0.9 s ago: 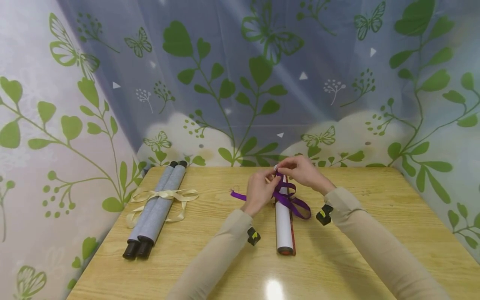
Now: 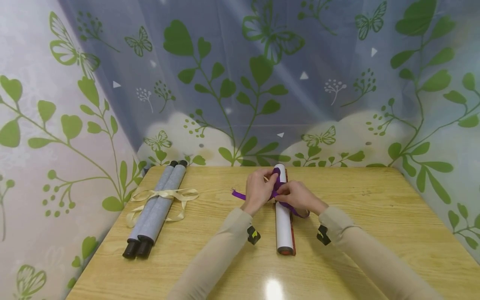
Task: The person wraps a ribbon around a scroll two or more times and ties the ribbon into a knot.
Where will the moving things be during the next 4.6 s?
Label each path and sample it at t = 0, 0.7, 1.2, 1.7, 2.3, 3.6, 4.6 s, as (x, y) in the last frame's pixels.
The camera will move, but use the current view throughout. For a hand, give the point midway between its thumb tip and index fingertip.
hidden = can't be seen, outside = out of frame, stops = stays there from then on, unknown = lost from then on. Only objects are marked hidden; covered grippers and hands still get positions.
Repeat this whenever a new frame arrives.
left hand: (275, 173) (274, 173) (274, 173) (274, 173) (274, 175) (272, 180) (259, 190)
right hand: (275, 195) (292, 198) (282, 192) (277, 193) (281, 188) (282, 187) (297, 182)

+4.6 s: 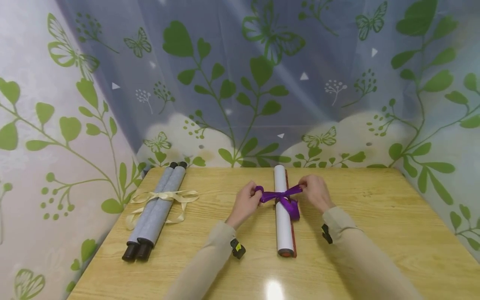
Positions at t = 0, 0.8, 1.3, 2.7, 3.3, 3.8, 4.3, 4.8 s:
white scroll with red edge: (283, 211) (283, 211) (283, 211) (276, 213) (263, 206) (241, 198) (199, 185) (159, 181)
purple ribbon: (283, 197) (283, 199) (283, 199) (274, 200) (264, 195) (247, 189) (206, 179) (166, 177)
left hand: (259, 191) (261, 200) (254, 191) (282, 207) (264, 199) (244, 192) (203, 177) (163, 172)
right hand: (297, 183) (304, 186) (301, 189) (277, 203) (274, 193) (300, 186) (313, 183) (313, 183)

